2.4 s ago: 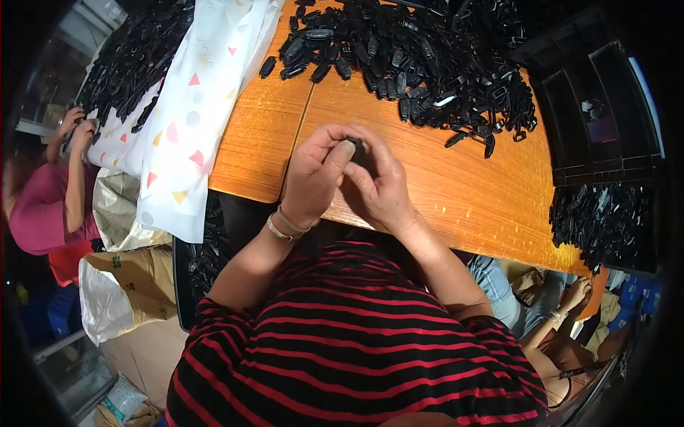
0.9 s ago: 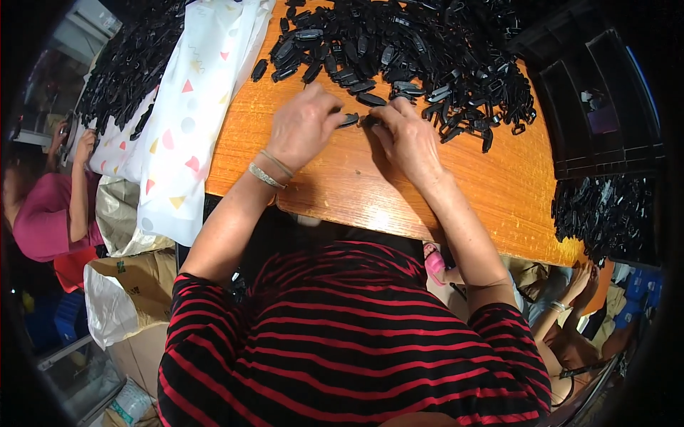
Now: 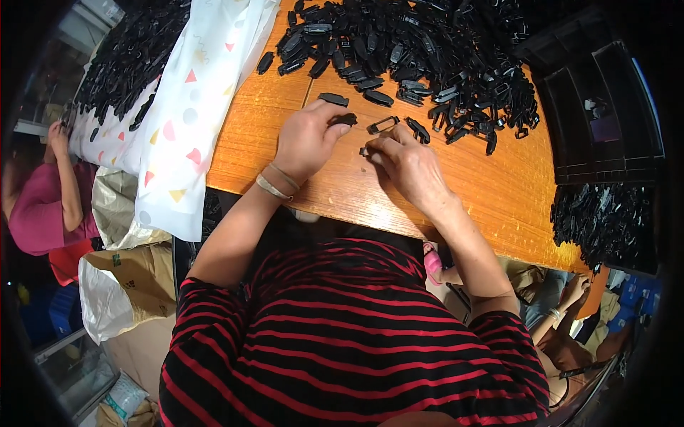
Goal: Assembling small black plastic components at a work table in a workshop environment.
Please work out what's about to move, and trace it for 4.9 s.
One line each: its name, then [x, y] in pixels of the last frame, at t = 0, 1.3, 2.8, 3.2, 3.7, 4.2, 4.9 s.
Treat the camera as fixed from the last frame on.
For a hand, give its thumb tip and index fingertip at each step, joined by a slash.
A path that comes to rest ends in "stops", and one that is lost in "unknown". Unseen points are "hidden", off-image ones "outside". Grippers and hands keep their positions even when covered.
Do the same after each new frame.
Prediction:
black oval plastic cover: [342, 120] [342, 162] hidden hidden hidden hidden hidden
black plastic open frame: [368, 153] [345, 165] hidden hidden hidden hidden hidden
black oval plastic cover: [333, 99] [333, 99] [333, 106] [354, 122] [350, 120] [348, 122] [350, 135]
black plastic open frame: [383, 125] [383, 125] [368, 135] [365, 113] [370, 115] [360, 119] [356, 136]
left hand: [344, 126]/[344, 111] [336, 143]/[349, 151] [330, 104]/[328, 97] [349, 119]/[352, 110] [341, 118]/[346, 105] [341, 124]/[345, 107] [343, 135]/[349, 116]
right hand: [377, 160]/[374, 147] [325, 173]/[339, 138] [376, 143]/[378, 128] [361, 123]/[366, 112] [370, 128]/[372, 110] [361, 133]/[363, 119] [346, 143]/[358, 124]

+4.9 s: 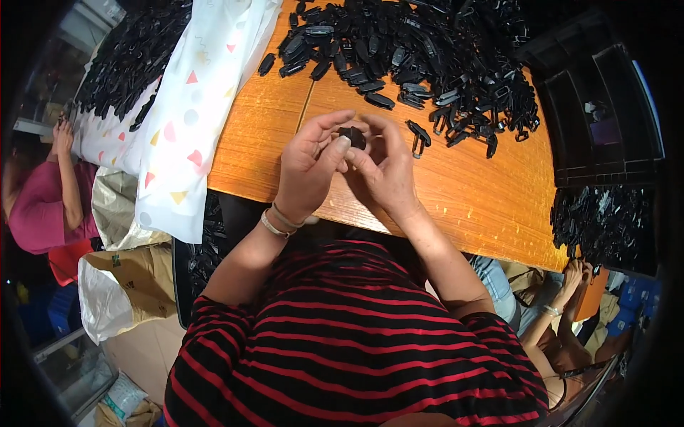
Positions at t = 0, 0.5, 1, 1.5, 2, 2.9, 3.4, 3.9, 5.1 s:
black oval plastic cover: [378, 100] [378, 100] [378, 100] [371, 99] [367, 113] [364, 115] [367, 120] [360, 141] hidden
black plastic open frame: [419, 132] [419, 132] [410, 137] [393, 146] [384, 156] [375, 121] [376, 123] [366, 143] hidden
black plastic open frame: [418, 146] [418, 146] [418, 146] [418, 146] [418, 146] [418, 146] [418, 146] hidden [378, 166]
left hand: [344, 137]/[351, 119] [294, 178]/[297, 176] [343, 128]/[342, 114] [374, 109]/[368, 100] [360, 119]/[354, 108] [362, 125]/[365, 110] [364, 129]/[366, 112] [356, 139]/[367, 126] [367, 90]/[366, 79]
right hand: [348, 145]/[359, 126] [312, 193]/[313, 178] [413, 141]/[421, 134] [400, 150]/[403, 137] [391, 159]/[392, 152] [378, 132]/[380, 108] [378, 134]/[381, 118] [356, 154]/[372, 120] [374, 165]/[378, 152]

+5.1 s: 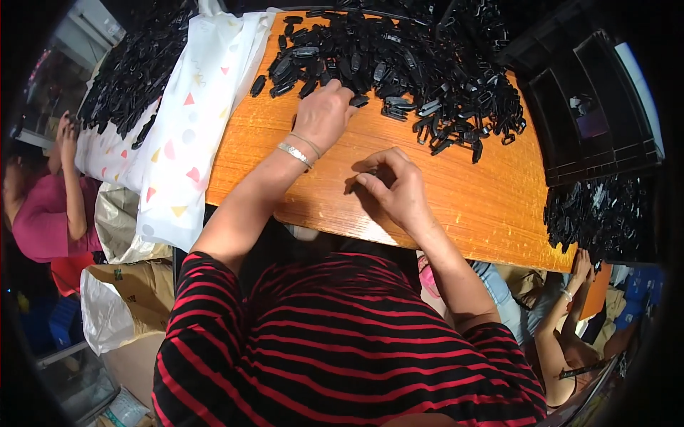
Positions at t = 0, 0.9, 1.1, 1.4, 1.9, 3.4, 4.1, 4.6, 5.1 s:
black plastic open frame: [363, 177] [365, 126] [368, 121] [354, 132] [356, 132] hidden hidden hidden hidden
black oval plastic cover: [358, 101] [354, 134] [350, 127] [343, 127] [344, 133] hidden hidden hidden hidden
black plastic open frame: hidden hidden hidden hidden hidden hidden hidden [389, 159] [380, 170]
left hand: [353, 107]/[352, 97] [353, 139]/[351, 130] [346, 132]/[347, 122] [336, 131]/[340, 120] [337, 137]/[344, 124] [234, 232]/[229, 233] [325, 141]/[323, 126] [334, 147]/[337, 136] [335, 160]/[334, 152]
right hand: [362, 178]/[365, 165] [367, 134]/[371, 127] [364, 133]/[372, 123] [356, 147]/[363, 134] [359, 145]/[364, 132] [341, 113]/[347, 86] [412, 137]/[417, 114] [407, 160]/[408, 143] [386, 171]/[385, 159]

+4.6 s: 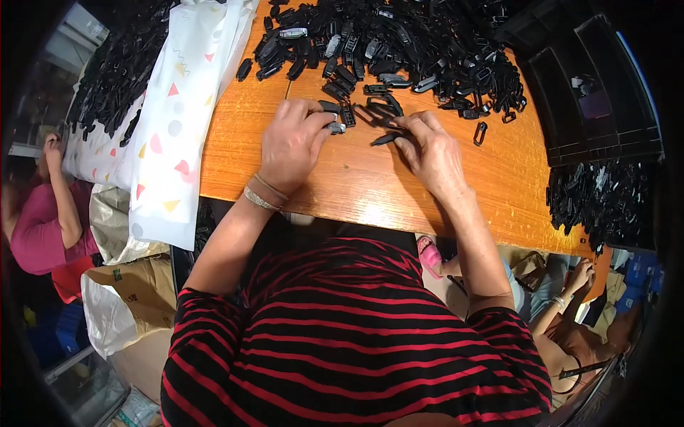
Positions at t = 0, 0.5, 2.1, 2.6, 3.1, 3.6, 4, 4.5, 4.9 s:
black oval plastic cover: [336, 128] [336, 136] [334, 137] [313, 171] hidden hidden hidden hidden hidden
black plastic open frame: [385, 139] [376, 151] [341, 141] [316, 174] hidden hidden hidden hidden hidden
black oval plastic cover: [321, 116] [324, 115] [324, 115] [324, 115] [324, 115] [331, 117] [328, 122] [347, 123] [343, 127]
black plastic open frame: hidden [384, 126] [384, 126] [384, 126] [389, 126] [398, 144] [402, 138] [359, 120] [347, 131]
left hand: [326, 128]/[329, 117] [328, 142]/[326, 133] [334, 147]/[338, 127] [303, 149]/[320, 169] [248, 189]/[246, 176] [326, 122]/[320, 114] [326, 128]/[324, 110] [345, 131]/[349, 115] [342, 135]/[347, 115]
right hand: [404, 139]/[404, 122] [383, 151]/[381, 138] [345, 155]/[347, 133] [303, 184]/[312, 147] [385, 131]/[395, 120] [401, 153]/[408, 142] [408, 145]/[416, 133] [366, 136]/[371, 120] [355, 144]/[361, 126]

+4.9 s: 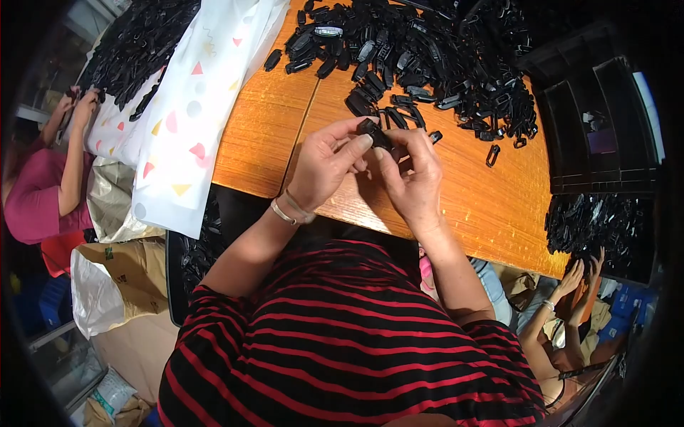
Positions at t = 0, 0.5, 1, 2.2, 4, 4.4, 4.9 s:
black oval plastic cover: [370, 132] [364, 166] hidden hidden hidden hidden hidden
black plastic open frame: [381, 138] [369, 170] hidden hidden hidden hidden hidden
black oval plastic cover: [356, 107] [356, 107] [356, 107] [352, 100] [301, 177] hidden hidden
black plastic open frame: [385, 123] [385, 123] [385, 123] [387, 141] [303, 181] hidden hidden
black plastic open frame: [433, 138] [433, 138] [433, 138] [433, 138] [433, 138] [428, 143] [413, 158]
left hand: [368, 140]/[373, 121] [362, 147]/[371, 160] [252, 208]/[248, 208] [348, 106]/[338, 97] [311, 155]/[315, 164] [264, 164]/[265, 154] [349, 129]/[365, 123]
right hand: [379, 150]/[387, 134] [345, 176]/[364, 138] [332, 182]/[333, 161] [394, 146]/[398, 141] [310, 195]/[310, 162] [429, 149]/[428, 139] [409, 167]/[416, 155]

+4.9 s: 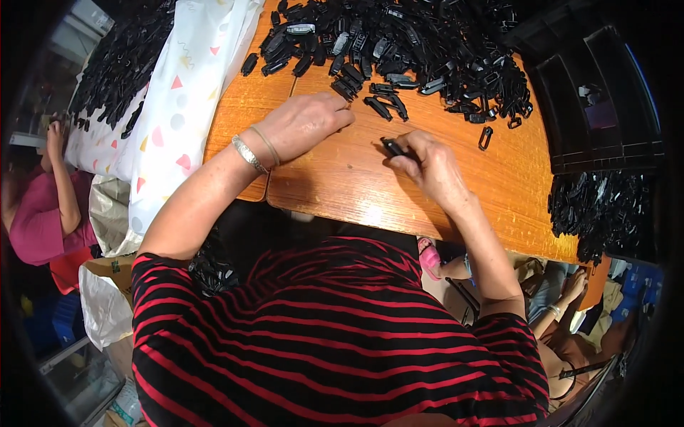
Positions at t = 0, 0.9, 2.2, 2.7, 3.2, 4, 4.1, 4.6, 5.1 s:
black plastic open frame: [394, 148] [355, 128] hidden hidden hidden hidden hidden hidden hidden
black oval plastic cover: [343, 91] [343, 91] [343, 91] [345, 93] [337, 98] [354, 119] [357, 123] [351, 127] [349, 133]
black plastic open frame: hidden hidden hidden hidden [403, 124] [412, 136] [402, 128] [365, 129] [357, 135]
left hand: [330, 126]/[347, 117] [343, 129]/[348, 113] [243, 198]/[248, 205] [334, 100]/[340, 85] [333, 104]/[332, 91] [353, 128]/[352, 110] [354, 130]/[355, 111] [348, 133]/[353, 112] [347, 143]/[350, 117]
right hand: [396, 158]/[402, 145] [362, 140]/[364, 123] [308, 187]/[305, 155] [362, 110]/[379, 104] [397, 131]/[402, 122] [417, 145]/[416, 130] [404, 138]/[406, 124] [365, 138]/[365, 119] [354, 145]/[361, 125]

